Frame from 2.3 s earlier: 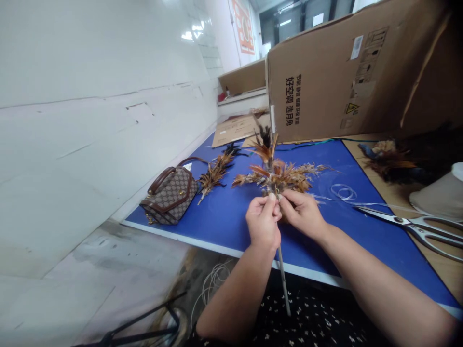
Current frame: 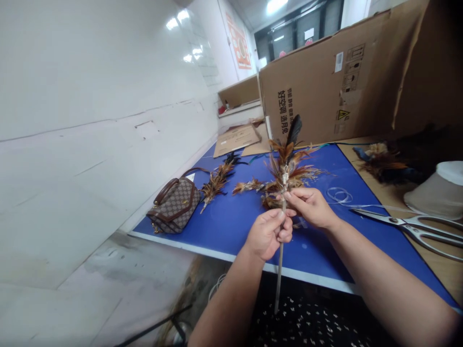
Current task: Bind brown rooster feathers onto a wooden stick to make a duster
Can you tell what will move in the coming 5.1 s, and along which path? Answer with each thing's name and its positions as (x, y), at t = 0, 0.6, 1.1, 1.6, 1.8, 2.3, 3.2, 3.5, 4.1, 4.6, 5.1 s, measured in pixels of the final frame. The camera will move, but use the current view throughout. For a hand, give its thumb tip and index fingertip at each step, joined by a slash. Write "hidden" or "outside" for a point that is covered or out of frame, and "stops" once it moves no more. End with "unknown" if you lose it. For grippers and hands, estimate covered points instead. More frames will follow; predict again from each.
wooden stick with bound feathers (duster): (284, 193) (284, 196) (280, 193) (279, 190) (281, 189) (282, 197) (288, 185) stops
left hand: (285, 212)/(294, 214) (279, 199)/(290, 212) (280, 200)/(282, 211) (277, 200)/(284, 209) (279, 202)/(286, 202) (281, 200)/(285, 208) (293, 190)/(295, 200) (296, 186)/(297, 192) (295, 191)/(296, 198) (293, 194)/(292, 197) (293, 193)/(287, 196)
right hand: (285, 196)/(279, 202) (285, 201)/(293, 214) (281, 202)/(288, 216) (278, 198)/(286, 213) (276, 198)/(281, 209) (285, 197)/(288, 213) (291, 189)/(291, 201) (293, 186)/(293, 197) (290, 191)/(282, 193) (287, 193)/(287, 207) (288, 192)/(285, 201)

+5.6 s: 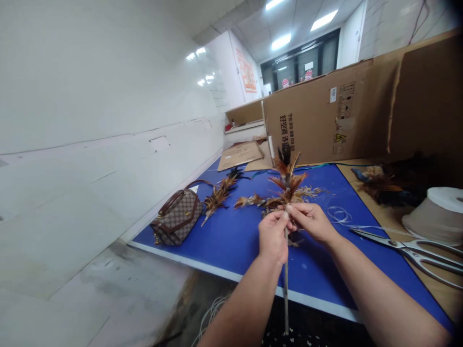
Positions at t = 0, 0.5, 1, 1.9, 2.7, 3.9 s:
wooden stick with bound feathers (duster): (287, 205) (290, 204) (301, 200) (292, 202) (292, 204) (284, 207)
left hand: (290, 211)/(289, 216) (284, 211)/(280, 212) (284, 206)/(286, 206) (287, 195)/(287, 203) (291, 198)/(295, 200) (281, 195)/(281, 197)
right hand: (287, 209)/(280, 212) (290, 206)/(284, 211) (299, 199)/(300, 208) (292, 207)/(299, 218) (290, 205)/(295, 217) (286, 209)/(292, 224)

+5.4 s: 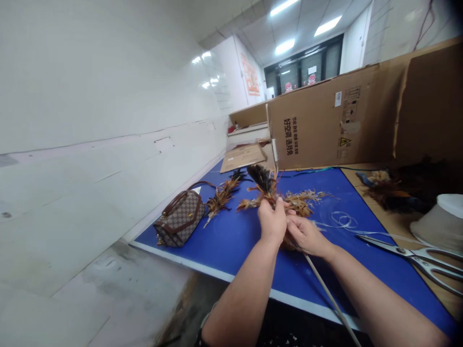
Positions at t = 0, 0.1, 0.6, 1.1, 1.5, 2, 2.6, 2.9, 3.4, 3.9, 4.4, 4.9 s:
wooden stick with bound feathers (duster): (285, 216) (283, 215) (283, 214) (283, 217) (283, 216) (277, 221) (284, 211) (300, 200) (300, 189) (300, 196) (299, 197) (304, 199)
right hand: (283, 219)/(293, 234) (283, 220)/(292, 234) (283, 218)/(292, 230) (283, 219)/(294, 230) (280, 223)/(285, 230) (279, 228)/(282, 231) (285, 225)/(284, 222) (297, 205)/(302, 211) (298, 201)/(301, 207) (299, 206)/(306, 214) (298, 205)/(302, 214) (304, 204)/(308, 216)

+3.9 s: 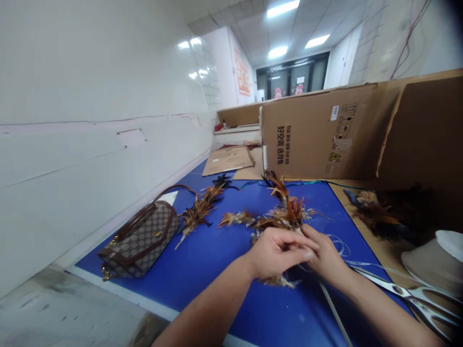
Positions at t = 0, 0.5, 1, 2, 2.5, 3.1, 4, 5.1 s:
wooden stick with bound feathers (duster): (297, 224) (297, 225) (302, 228) (322, 205) (328, 211) (330, 211) (326, 207) (326, 201)
left hand: (315, 254)/(318, 248) (301, 224)/(296, 231) (287, 223)/(290, 236) (325, 236)/(328, 243) (330, 237)/(329, 246) (331, 240)/(326, 246) (344, 242)/(343, 249) (242, 209)/(243, 210)
right hand: (296, 237)/(302, 246) (295, 236)/(299, 247) (301, 235)/(305, 249) (323, 208)/(311, 214) (333, 213)/(326, 218) (331, 213)/(325, 219) (328, 211)/(319, 218) (325, 204)/(321, 210)

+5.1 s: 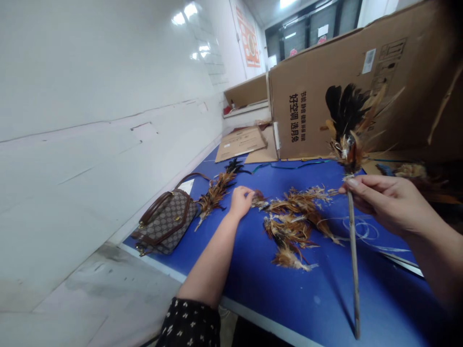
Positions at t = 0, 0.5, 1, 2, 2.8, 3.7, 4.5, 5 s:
wooden stick with bound feathers (duster): (349, 180) (357, 179) (352, 180) (328, 196) (319, 199) (296, 201) (289, 198) (285, 199)
small brown feather tuft: (255, 198) (261, 201) (271, 204) (332, 176) (313, 189) hidden hidden hidden
left hand: (253, 193)/(255, 195) (262, 185)/(262, 179) (272, 200)/(273, 203) (314, 207)/(329, 196) (322, 204)/(319, 213) (304, 203)/(305, 213) (293, 200)/(293, 210) (291, 199)/(290, 210)
right hand: (348, 184)/(342, 190) (355, 181)/(348, 188) (353, 182)/(344, 194) (328, 199)/(333, 211) (317, 199)/(316, 211) (294, 199)/(300, 215) (299, 203)/(298, 189) (304, 204)/(300, 196)

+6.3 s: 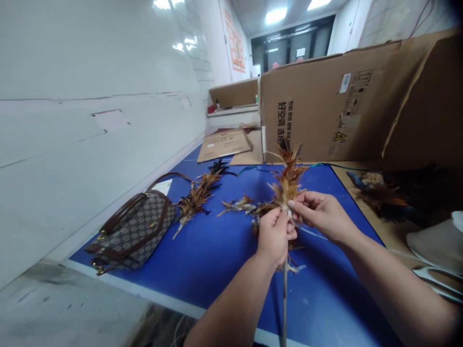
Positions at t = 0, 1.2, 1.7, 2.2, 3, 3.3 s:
wooden stick with bound feathers (duster): (286, 205) (284, 204) (285, 205) (282, 203) (321, 184) (308, 185)
left hand: (293, 208)/(293, 217) (291, 205)/(289, 218) (291, 206)/(291, 219) (288, 205)/(290, 212) (326, 205)/(326, 192) (306, 206)/(314, 197)
right hand: (290, 203)/(294, 210) (301, 194)/(297, 195) (291, 202)/(294, 209) (288, 209)/(286, 212) (319, 193)/(317, 204) (308, 198)/(305, 207)

